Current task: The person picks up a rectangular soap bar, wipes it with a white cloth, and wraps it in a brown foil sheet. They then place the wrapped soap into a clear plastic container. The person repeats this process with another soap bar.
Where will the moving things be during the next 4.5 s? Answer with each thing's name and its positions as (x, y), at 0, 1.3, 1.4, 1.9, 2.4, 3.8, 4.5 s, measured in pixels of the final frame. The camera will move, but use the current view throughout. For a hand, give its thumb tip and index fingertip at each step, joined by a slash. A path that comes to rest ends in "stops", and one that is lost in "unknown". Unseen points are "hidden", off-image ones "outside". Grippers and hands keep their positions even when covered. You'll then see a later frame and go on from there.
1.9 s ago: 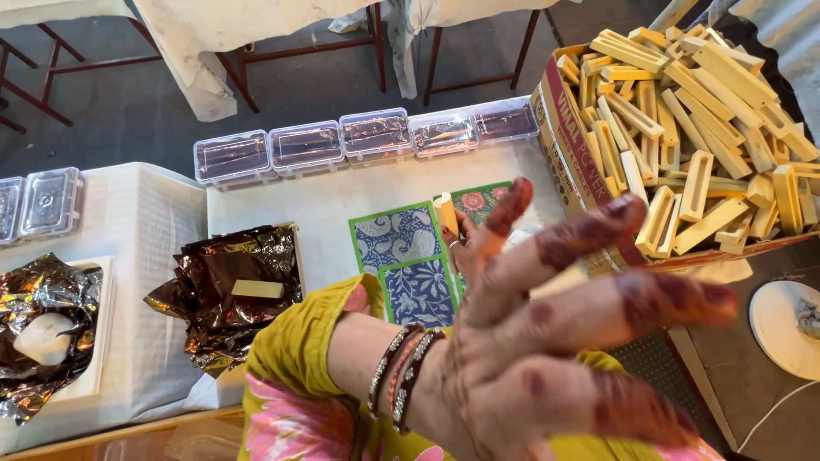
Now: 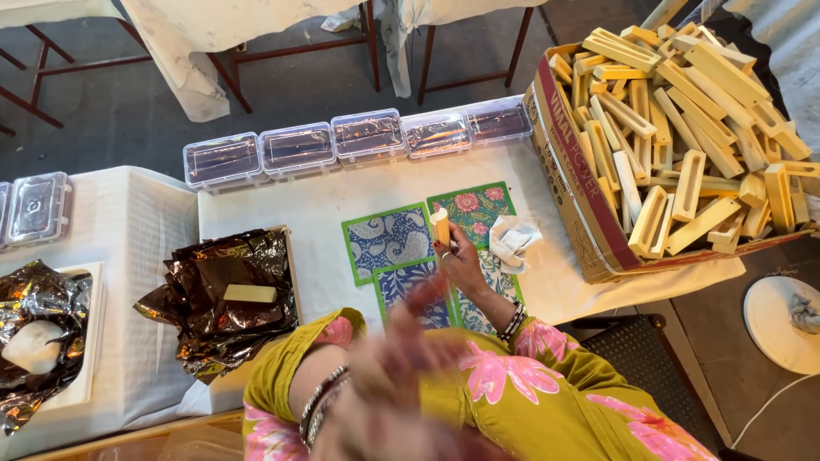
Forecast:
cream rectangular soap bar: (441, 228) (438, 247) (434, 254) (440, 265) stops
left hand: outside/(446, 411) (289, 297)/(270, 280) (272, 304)/(252, 289) (258, 329)/(247, 324) (252, 325)/(244, 323) (357, 238)/(361, 235) (386, 249)/(384, 251)
right hand: (434, 244)/(437, 223) (445, 257)/(449, 238) (444, 260)/(445, 241) (450, 279)/(451, 252) (454, 279)/(452, 258) stops

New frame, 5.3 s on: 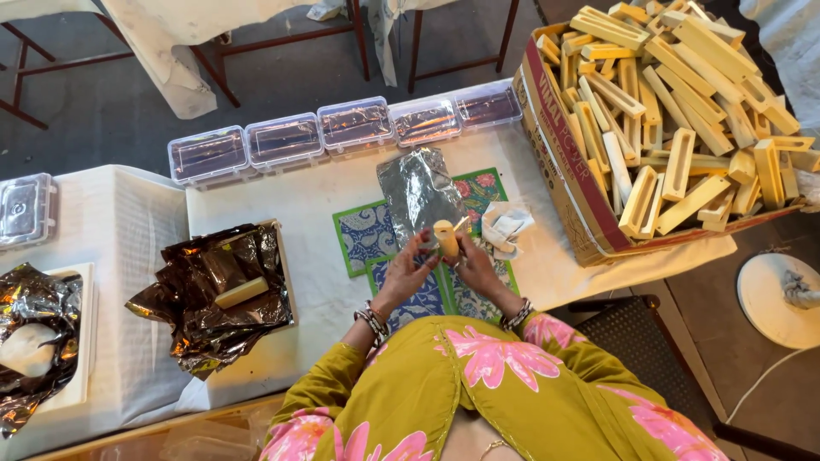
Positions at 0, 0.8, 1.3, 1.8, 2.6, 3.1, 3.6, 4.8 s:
cream rectangular soap bar: (446, 239) (454, 233) (409, 242) (400, 244) (415, 238) (416, 256) (419, 254) hidden
brown and silver foil sheet: (419, 196) (417, 210) (414, 211) (414, 213) (416, 215) (415, 218) (416, 218) (406, 231)
left hand: (437, 259)/(429, 231) (410, 279)/(409, 261) (400, 276)/(401, 269) (370, 234)/(377, 227) (398, 263)/(403, 259) (400, 270)/(402, 265) (399, 259)/(401, 254) (388, 257)/(389, 254)
right hand: (443, 259)/(450, 240) (463, 254)/(469, 234) (434, 240)/(429, 235) (427, 245)/(419, 235) (435, 244)/(431, 229) (429, 262)/(426, 244) (434, 258)/(430, 240) (438, 245)/(439, 246)

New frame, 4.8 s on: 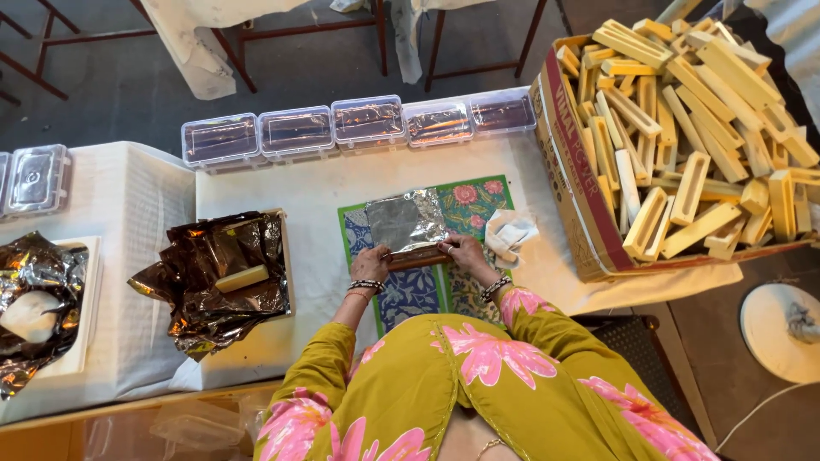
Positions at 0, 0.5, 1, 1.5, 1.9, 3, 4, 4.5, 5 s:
left hand: (388, 254)/(389, 251) (387, 250)/(388, 248) (387, 252)/(386, 249) (393, 248)/(396, 243) (402, 261)/(401, 251) (400, 246)/(397, 240) (393, 248)/(394, 232) stops
right hand: (439, 246)/(440, 247) (456, 232)/(458, 232) (438, 256)/(425, 244) (443, 256)/(426, 244) (440, 253)/(427, 243) (427, 238)/(423, 226) (431, 227)/(423, 224) (431, 236)/(421, 224) (427, 229)/(419, 220)

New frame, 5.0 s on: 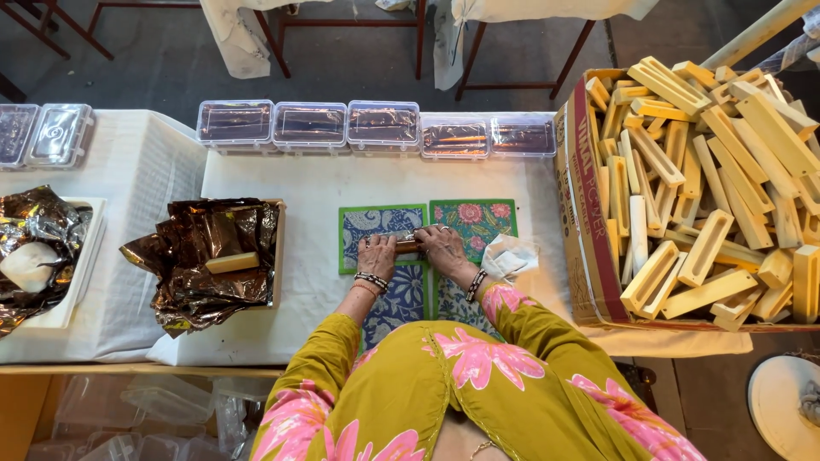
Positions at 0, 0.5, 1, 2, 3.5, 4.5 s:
brown and silver foil sheet: (405, 245) (406, 249) (404, 245) (405, 247) (409, 225) (426, 239)
left hand: (392, 254)/(393, 240) (387, 250)/(391, 242) (391, 257)/(390, 235) (387, 250)/(387, 231) (376, 217)/(376, 209) (389, 302)/(383, 283)
right hand: (423, 244)/(416, 233) (423, 251)/(419, 240) (422, 250)/(415, 235) (427, 249)/(412, 233) (441, 241)/(433, 220) (454, 245)/(449, 235)

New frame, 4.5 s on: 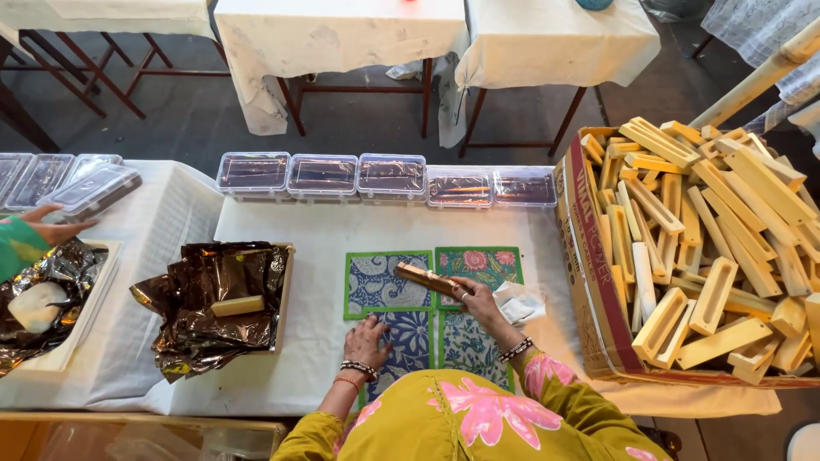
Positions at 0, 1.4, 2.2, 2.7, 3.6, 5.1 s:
brown and silver foil sheet: (429, 280) (414, 321) (432, 279) (485, 236) (492, 233) (493, 238)
left hand: (392, 344)/(386, 324) (397, 332)/(395, 316) (391, 327)/(389, 302) (389, 341)/(385, 317) (388, 340)/(385, 316) (257, 293)/(245, 291)
right hand: (457, 287)/(452, 277) (436, 322)/(432, 310) (455, 293)/(454, 282) (498, 256)/(501, 247) (492, 251)/(501, 250) (459, 324)/(457, 305)

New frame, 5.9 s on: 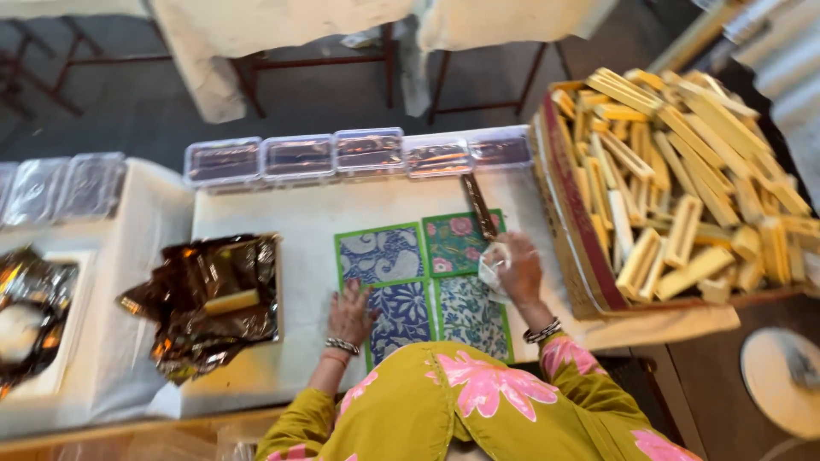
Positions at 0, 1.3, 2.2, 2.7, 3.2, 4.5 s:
white wiping cloth: (496, 269) (505, 262) (505, 262) (505, 262) (505, 262) (456, 230)
yellow slotted soap bar: (638, 260) (638, 240) (669, 213) (662, 196) (446, 281) (438, 308)
yellow slotted soap bar: (683, 230) (683, 230) (708, 214) (686, 194) (461, 270) (435, 267)
left hand: (374, 308)/(363, 282) (385, 315)/(384, 285) (394, 315)/(384, 289) (396, 313)/(385, 287) (433, 291)/(419, 255) (416, 255)/(428, 269)
right hand: (499, 253)/(505, 236) (616, 280)/(623, 264) (665, 243)/(695, 223) (649, 224)/(678, 201) (467, 294)/(459, 269) (447, 254)/(446, 238)

